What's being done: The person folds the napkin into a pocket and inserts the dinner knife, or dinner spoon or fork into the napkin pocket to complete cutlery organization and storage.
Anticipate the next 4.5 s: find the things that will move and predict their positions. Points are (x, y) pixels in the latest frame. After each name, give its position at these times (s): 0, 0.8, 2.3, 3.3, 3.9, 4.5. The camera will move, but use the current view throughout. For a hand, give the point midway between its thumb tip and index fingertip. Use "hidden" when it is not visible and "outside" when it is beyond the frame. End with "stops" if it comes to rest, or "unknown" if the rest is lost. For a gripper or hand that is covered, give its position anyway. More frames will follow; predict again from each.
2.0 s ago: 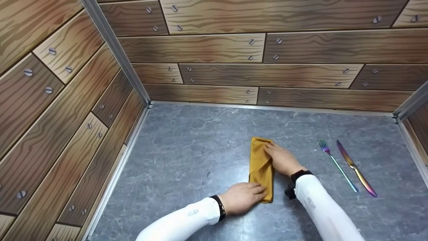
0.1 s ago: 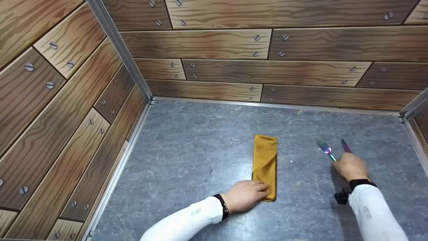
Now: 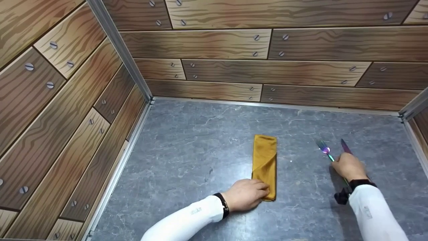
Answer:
iridescent metal fork: (336, 163) (304, 155) (264, 151) (264, 143) (258, 157) (258, 159)
left hand: (271, 196) (277, 186) (269, 178) (267, 206) stops
right hand: (337, 168) (307, 152) (269, 147) (268, 141) (263, 155) (263, 161)

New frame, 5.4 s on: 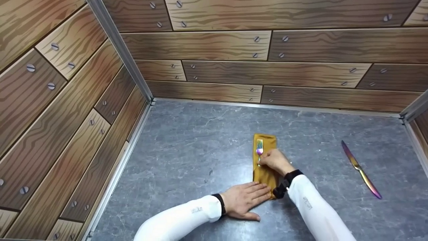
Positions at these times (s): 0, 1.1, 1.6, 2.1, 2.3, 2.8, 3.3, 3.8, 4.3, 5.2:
iridescent dinner knife: (360, 169) (360, 169) (360, 169) (360, 169) (361, 168) (361, 169) (360, 169) (355, 168) (336, 150) (292, 138)
right hand: (266, 165) (266, 166) (292, 159) (350, 159) (360, 163) (364, 180) (365, 180) (359, 176) (338, 157) (296, 146)

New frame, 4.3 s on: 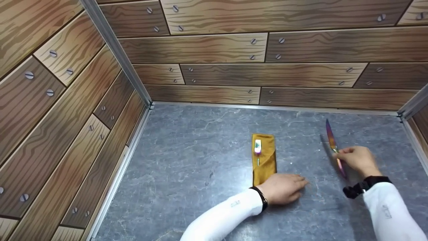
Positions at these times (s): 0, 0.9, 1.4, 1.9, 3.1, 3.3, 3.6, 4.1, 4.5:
iridescent dinner knife: (335, 150) (290, 139) (285, 140) (280, 143) (279, 130) (278, 131) (274, 135) (267, 146) (268, 154)
left hand: (307, 188) (294, 166) (289, 168) (285, 170) unknown
right hand: (338, 157) (296, 147) (290, 144) (284, 146) (283, 134) (283, 134) (280, 138) (274, 151) (274, 158)

